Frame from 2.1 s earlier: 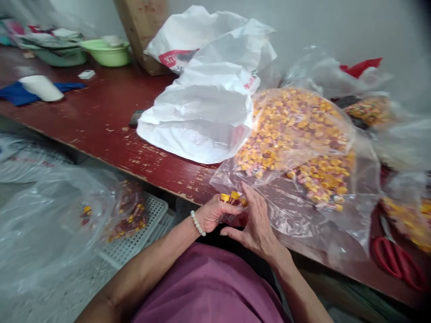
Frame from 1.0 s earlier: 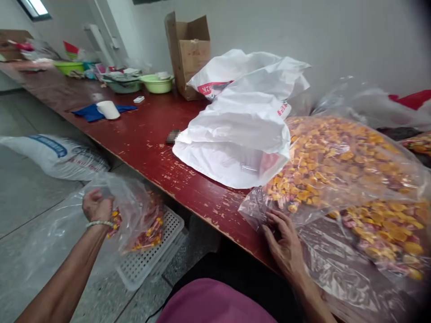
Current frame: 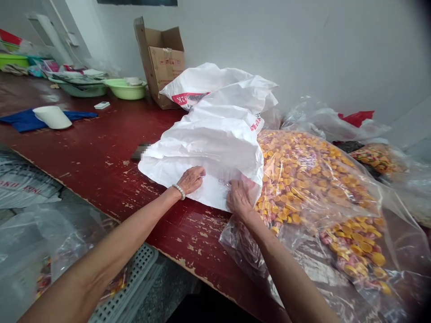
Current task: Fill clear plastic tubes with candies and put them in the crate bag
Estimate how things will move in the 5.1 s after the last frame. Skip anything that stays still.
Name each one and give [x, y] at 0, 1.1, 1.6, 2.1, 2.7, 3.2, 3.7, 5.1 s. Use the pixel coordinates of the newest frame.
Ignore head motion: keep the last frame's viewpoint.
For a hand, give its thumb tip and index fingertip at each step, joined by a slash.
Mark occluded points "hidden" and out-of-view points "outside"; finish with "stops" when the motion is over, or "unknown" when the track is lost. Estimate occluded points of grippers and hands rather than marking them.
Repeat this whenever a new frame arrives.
bunch of clear plastic tubes: [217, 174] [214, 188] [220, 212] [224, 231] [228, 231] [282, 290] [256, 244] [269, 283]
left hand: [200, 178]/[206, 176] [217, 196]/[219, 181] [222, 210]/[217, 197] [230, 227]/[232, 212] [247, 247]/[240, 226] outside/[299, 289] [277, 261]/[266, 235] [279, 308]/[282, 292]
right hand: [234, 195]/[230, 187] [214, 194]/[216, 187] [225, 222]/[224, 201] [227, 238]/[229, 224] [308, 255]/[300, 251] [346, 248]/[356, 240] [295, 232]/[301, 222] [306, 306]/[297, 290]

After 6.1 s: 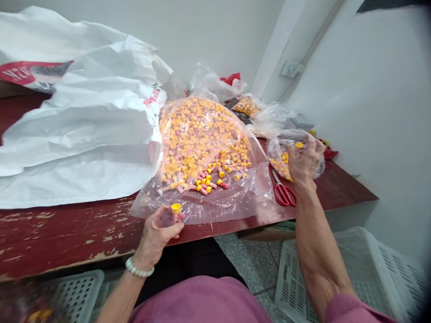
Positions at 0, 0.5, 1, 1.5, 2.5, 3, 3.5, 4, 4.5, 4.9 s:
bunch of clear plastic tubes: [169, 216] [169, 223] [181, 224] [184, 229] [182, 222] [191, 228] [187, 224] [174, 213] [176, 219] [185, 228]
left hand: [185, 224]/[177, 215] [182, 230]/[177, 216] [189, 235]/[186, 223] [191, 240]/[191, 232] [186, 235]/[187, 220] [191, 245]/[197, 227] [188, 242]/[193, 227] [183, 225]/[179, 209] [178, 231]/[181, 216] [183, 239]/[187, 231]
right hand: [280, 147]/[286, 139] [214, 184]/[213, 181] [188, 221]/[186, 214] [176, 198]/[175, 182] [206, 194]/[204, 178] [190, 214]/[194, 208] [203, 218]/[197, 224] [205, 196]/[200, 194] [185, 200]/[186, 195] [194, 187]/[190, 182]

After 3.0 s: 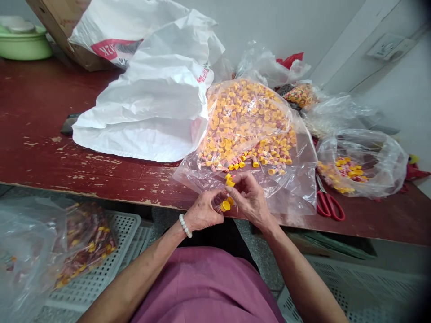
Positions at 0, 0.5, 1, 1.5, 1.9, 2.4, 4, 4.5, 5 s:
bunch of clear plastic tubes: [223, 203] [221, 198] [210, 186] [211, 192] [218, 201] [206, 190] [171, 207] outside [1, 271]
left hand: [222, 216]/[230, 204] [220, 213]/[226, 202] [216, 197]/[214, 183] [211, 202]/[215, 189] [216, 210]/[220, 204] [212, 202]/[212, 192] [182, 223]/[180, 217] outside outside
right hand: [228, 189]/[231, 185] [239, 197]/[233, 200] [241, 179]/[235, 176] [225, 176]/[225, 172] [239, 164]/[234, 159] [242, 177]/[235, 173] [168, 226]/[154, 206] [182, 193]/[176, 182] [185, 186]/[179, 176]

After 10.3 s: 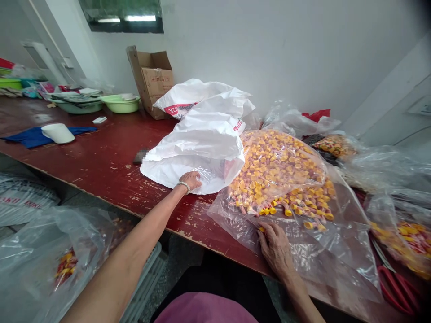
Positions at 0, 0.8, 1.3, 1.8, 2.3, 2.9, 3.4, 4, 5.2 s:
bunch of clear plastic tubes: [200, 176] [226, 224] [220, 233] [190, 252] [179, 234] [190, 200] [199, 215] [225, 236] [234, 239]
yellow-capped candy: [261, 229] [261, 229] [261, 229] [261, 229] [261, 229] [261, 229] [261, 229] [266, 237] [242, 239]
left hand: [203, 185]/[201, 179] [227, 217]/[222, 210] [219, 226]/[219, 222] [199, 280]/[206, 267] [192, 242]/[194, 234] [205, 208]/[198, 190] [210, 218]/[204, 206] [235, 247]/[230, 230] [243, 254]/[235, 236]
right hand: [260, 231]/[259, 224] [222, 236]/[232, 216] [219, 241]/[218, 221] [194, 270]/[190, 255] [199, 179]/[203, 174] [201, 200]/[197, 191] [200, 228]/[206, 203] [268, 229]/[269, 228] [274, 208]/[271, 204]

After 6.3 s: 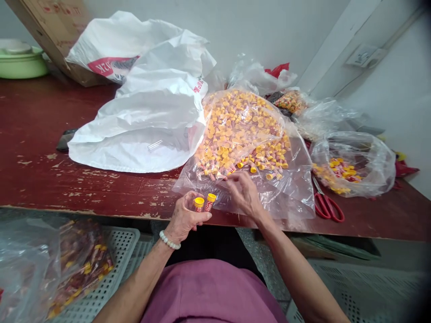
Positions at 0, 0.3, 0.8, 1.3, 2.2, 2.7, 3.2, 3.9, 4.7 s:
bunch of clear plastic tubes: [201, 205] [199, 206] [211, 209] [203, 208] [211, 213] [197, 209] [208, 210] [203, 217] [195, 220]
yellow-capped candy: [210, 201] [208, 202] [210, 204] [212, 206] [209, 208] [207, 208] [218, 210] hidden hidden
left hand: [212, 215]/[203, 202] [209, 214]/[200, 201] [216, 219]/[213, 206] [212, 219]/[204, 205] [214, 225]/[213, 212] [209, 221]/[199, 210] [214, 223]/[209, 210] [213, 228]/[210, 213] [206, 234]/[207, 221]
right hand: [226, 187]/[224, 181] [235, 173]/[233, 170] [228, 201]/[219, 189] [235, 181]/[225, 176] [226, 207]/[209, 205] [219, 181]/[222, 176] [229, 182]/[227, 178] [193, 249]/[199, 212] [184, 255]/[188, 214]

